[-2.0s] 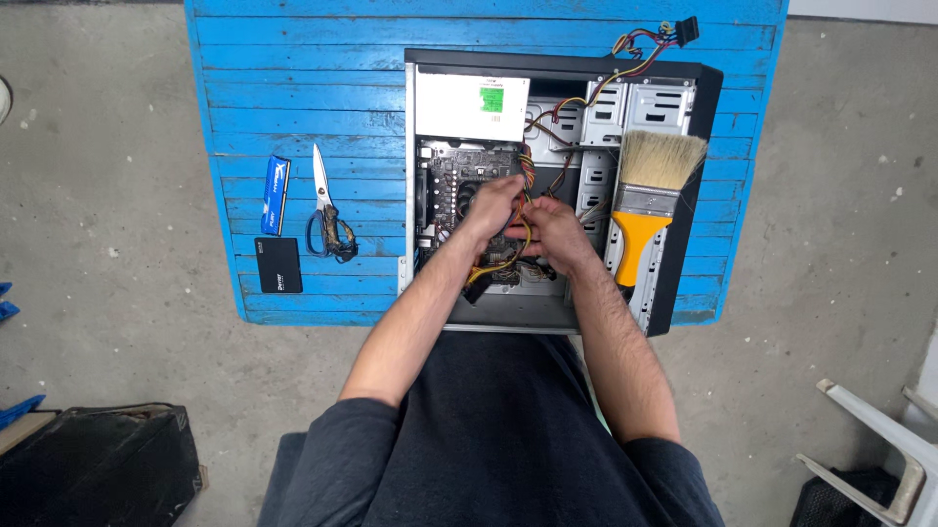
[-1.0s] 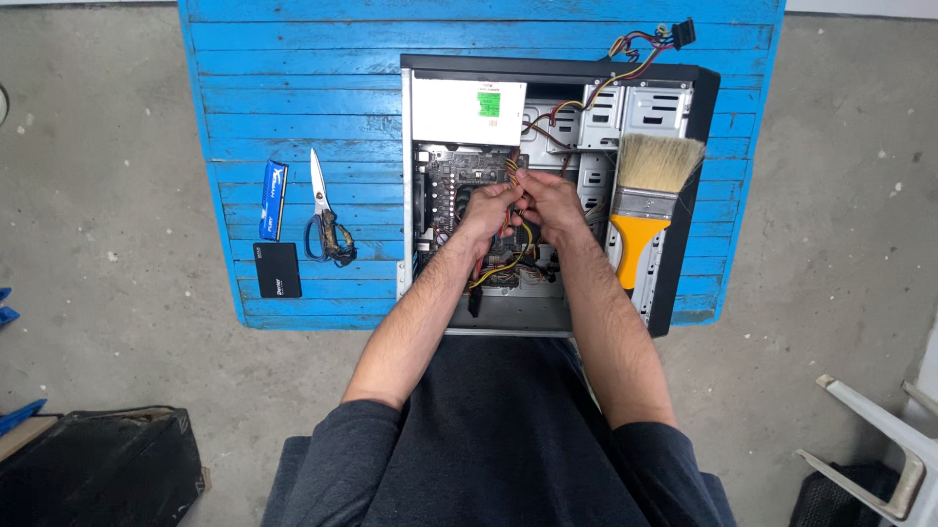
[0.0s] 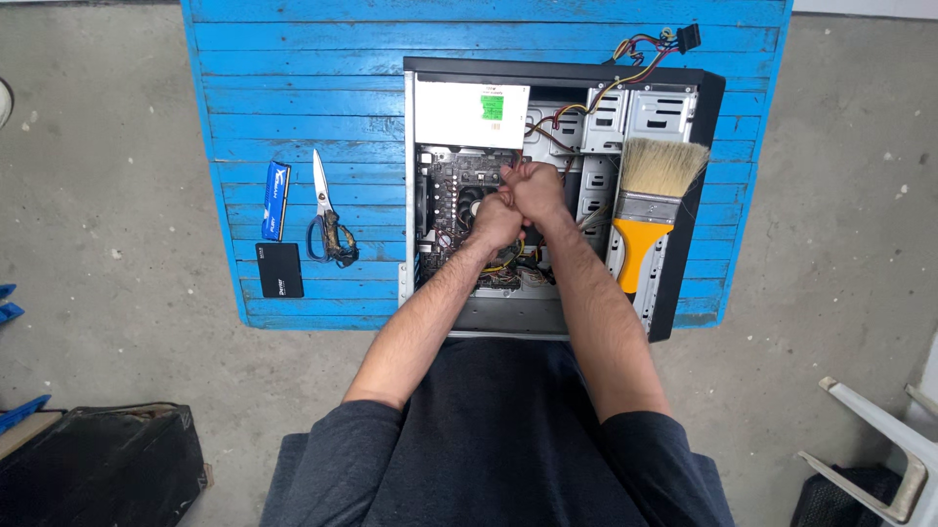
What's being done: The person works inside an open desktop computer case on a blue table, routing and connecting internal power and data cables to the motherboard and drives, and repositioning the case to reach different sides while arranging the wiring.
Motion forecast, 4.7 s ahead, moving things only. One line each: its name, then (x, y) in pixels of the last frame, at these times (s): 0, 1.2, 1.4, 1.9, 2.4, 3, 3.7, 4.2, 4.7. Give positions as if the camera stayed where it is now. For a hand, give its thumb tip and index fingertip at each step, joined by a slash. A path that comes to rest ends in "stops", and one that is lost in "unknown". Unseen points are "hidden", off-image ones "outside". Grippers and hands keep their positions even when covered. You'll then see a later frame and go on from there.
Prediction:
multicolored power cable bundle: (514, 190) (505, 211) (507, 221) (519, 228) (518, 236) (520, 240) (525, 219) (524, 210) (521, 205)
yellow and black power cable: (517, 252) (544, 270) (522, 252) (508, 264) (504, 252) (504, 260) (519, 266) (528, 251) (548, 247)
left hand: (520, 208)/(529, 208) (504, 197)/(520, 207) (507, 199)/(521, 204) (520, 202)/(525, 201) (513, 200)/(518, 206) (512, 229)/(523, 232) (529, 244)/(533, 248) (512, 240)/(518, 236) (505, 218)/(517, 227)
right hand: (505, 171)/(509, 189) (540, 228)/(535, 228) (519, 234)/(513, 236) (519, 238)/(511, 237) (540, 291)/(537, 274) (527, 302)/(530, 282) (525, 219)/(533, 219) (551, 212)/(540, 214) (546, 228)/(533, 227)

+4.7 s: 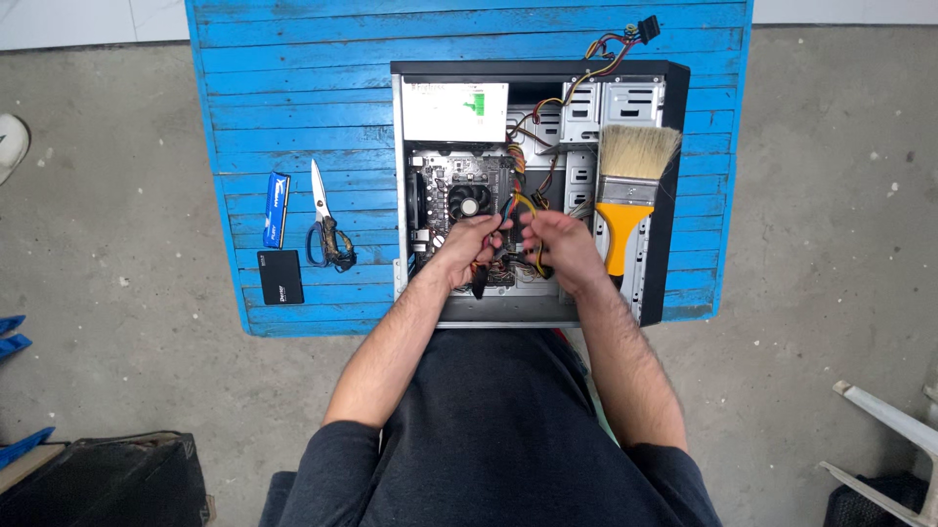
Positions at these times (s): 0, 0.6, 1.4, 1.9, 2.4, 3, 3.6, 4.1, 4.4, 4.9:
multicolored power cable bundle: (511, 205) (524, 218) (521, 226) (508, 230) (508, 229) (513, 221) (515, 219) (521, 211) stops
yellow and black power cable: (538, 242) (516, 238) (487, 196) (480, 196) (482, 194) (485, 190) (486, 187) (484, 189) (467, 223) (451, 201)
left hand: (496, 218)/(509, 226) (515, 233)/(513, 238) (447, 192)/(434, 194) (447, 181)/(435, 180) (450, 177)/(439, 180) (446, 176)/(435, 178) (447, 171)/(436, 177) (451, 187)/(447, 193) (449, 234)/(442, 240) (420, 202)/(412, 201)
right hand: (535, 223)/(523, 223) (525, 229)/(509, 232) (531, 249)/(525, 237) (525, 263)/(520, 249) (516, 286)/(507, 264) (541, 259)/(548, 250) (533, 251)/(552, 251) (537, 253)/(539, 227) (529, 250)/(526, 246) (547, 241)/(537, 241)

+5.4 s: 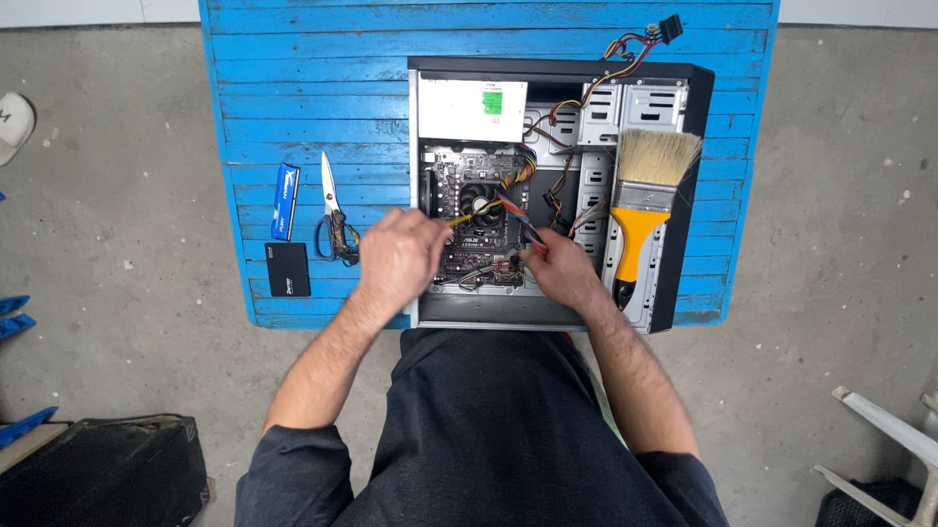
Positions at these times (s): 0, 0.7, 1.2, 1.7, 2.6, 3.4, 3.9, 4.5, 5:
multicolored power cable bundle: (514, 209) (542, 217) (545, 216) (535, 206) (532, 209) (537, 246) (538, 236) (541, 231) (533, 233)
yellow and black power cable: (466, 217) (497, 236) (529, 212) (522, 194) (501, 208) (502, 168) (521, 163) (540, 159) (512, 177)
left hand: (450, 228)/(439, 229) (470, 261)/(456, 267) (535, 227)/(511, 237) (500, 204)/(499, 206) (464, 230)/(458, 224) (524, 261)/(493, 229) (556, 250)/(533, 232) (549, 250)/(536, 255) (544, 253)/(532, 264)
right hand: (524, 253)/(530, 247) (536, 202)/(532, 207) (546, 199)/(537, 208) (535, 212)/(535, 210) (537, 207)/(533, 211) (513, 192)/(508, 181) (525, 186)/(517, 183) (541, 168)/(531, 164) (522, 186)/(517, 188)

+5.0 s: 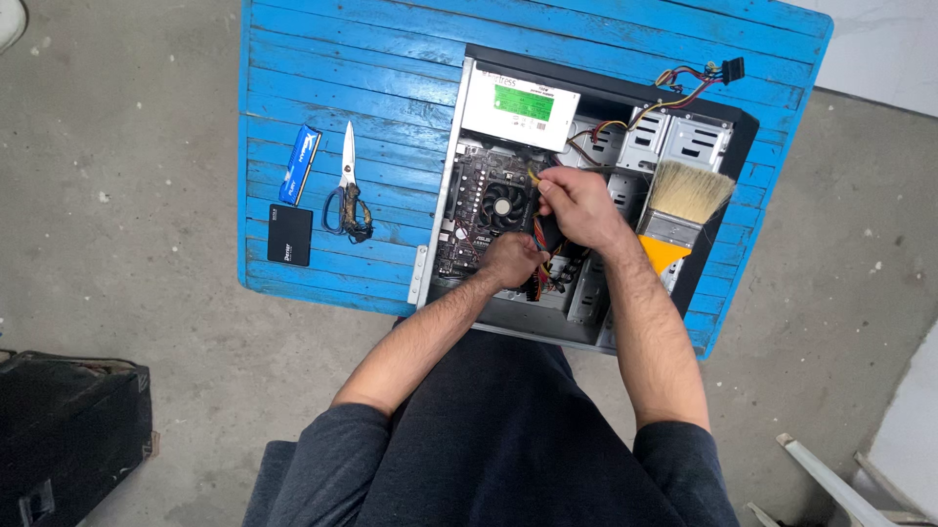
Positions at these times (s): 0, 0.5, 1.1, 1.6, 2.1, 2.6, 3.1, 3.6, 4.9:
multicolored power cable bundle: (539, 234) (533, 244) (536, 247) (569, 199) stops
yellow and black power cable: (535, 177) (512, 167) (503, 163) (497, 167) hidden hidden hidden hidden hidden
left hand: (547, 257)/(533, 265) (545, 258)/(525, 269) (544, 257)/(532, 266) (486, 249)/(482, 235) (475, 257)/(478, 246) (476, 258)/(479, 246) (474, 258)/(478, 247) (476, 257)/(478, 247) (461, 182)/(448, 159)
right hand: (544, 188)/(537, 188) (510, 175)/(508, 163) (501, 172)/(497, 155) (490, 165)/(491, 157) (484, 170)/(484, 162) (484, 169)/(481, 161) (485, 169)/(484, 163) (496, 174)/(481, 162) (486, 175)/(481, 169)

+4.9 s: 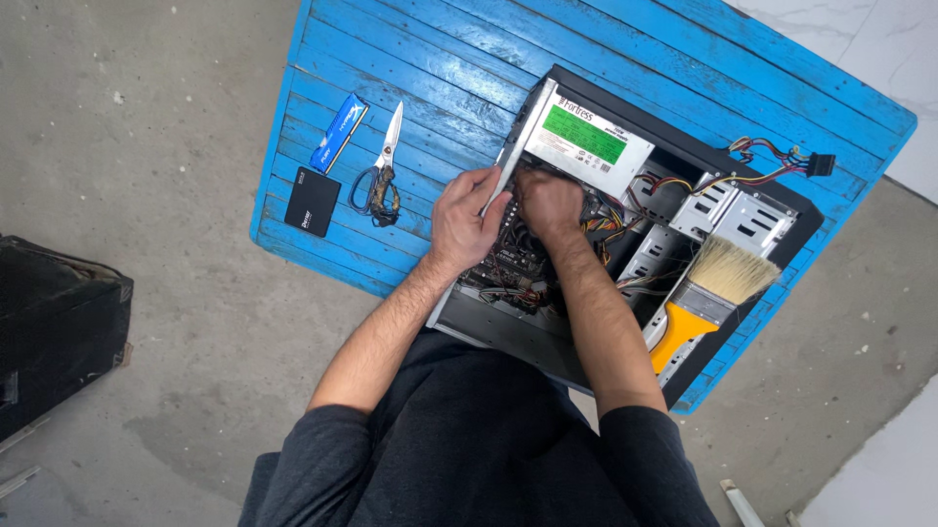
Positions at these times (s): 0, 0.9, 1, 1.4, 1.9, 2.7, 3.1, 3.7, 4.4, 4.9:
multicolored power cable bundle: (604, 233) (604, 233) (604, 233) (590, 225) (610, 244) (612, 258) (568, 251) (585, 252) stops
yellow and black power cable: hidden hidden hidden (546, 198) (546, 198) (584, 200) (566, 211) stops
left hand: (505, 196)/(499, 169) (503, 199)/(497, 172) (503, 197)/(496, 172) (503, 192)/(495, 165) (552, 258)/(566, 242) (574, 211)/(559, 214) (574, 237)/(553, 260) (596, 213)/(607, 237) (599, 236)/(582, 257) (607, 229)/(603, 240)
right hand: (524, 185)/(521, 178) (515, 188)/(513, 181) (515, 191)/(513, 180) (578, 243)/(594, 222) (611, 260)/(609, 260) (623, 289)/(614, 282) (559, 304)/(568, 275) (588, 313)/(590, 284) (589, 273)/(589, 255) (583, 284)/(590, 262)

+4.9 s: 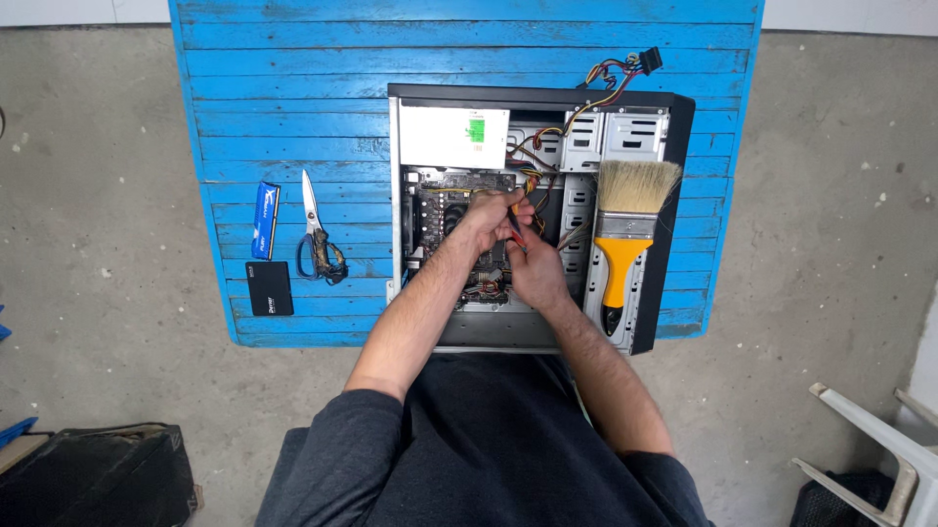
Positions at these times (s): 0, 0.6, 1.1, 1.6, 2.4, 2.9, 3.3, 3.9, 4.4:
multicolored power cable bundle: (513, 217) (519, 215) (528, 193) (523, 202) (519, 212) (515, 212) (514, 215) (520, 205) (537, 204)
left hand: (521, 190)/(526, 201) (509, 189)/(515, 194) (514, 185)/(519, 195) (510, 189)/(518, 190) (513, 191)/(514, 190) (517, 184)/(514, 187) (515, 201)/(514, 216) (511, 186)/(519, 191) (515, 190)/(521, 196)
right hand: (511, 245)/(513, 224) (537, 239)/(530, 225) (537, 187)/(526, 190) (531, 222)/(522, 220) (521, 234)/(520, 219) (518, 239)/(523, 219) (517, 243)/(524, 219) (526, 221)/(517, 213) (556, 212)/(538, 208)

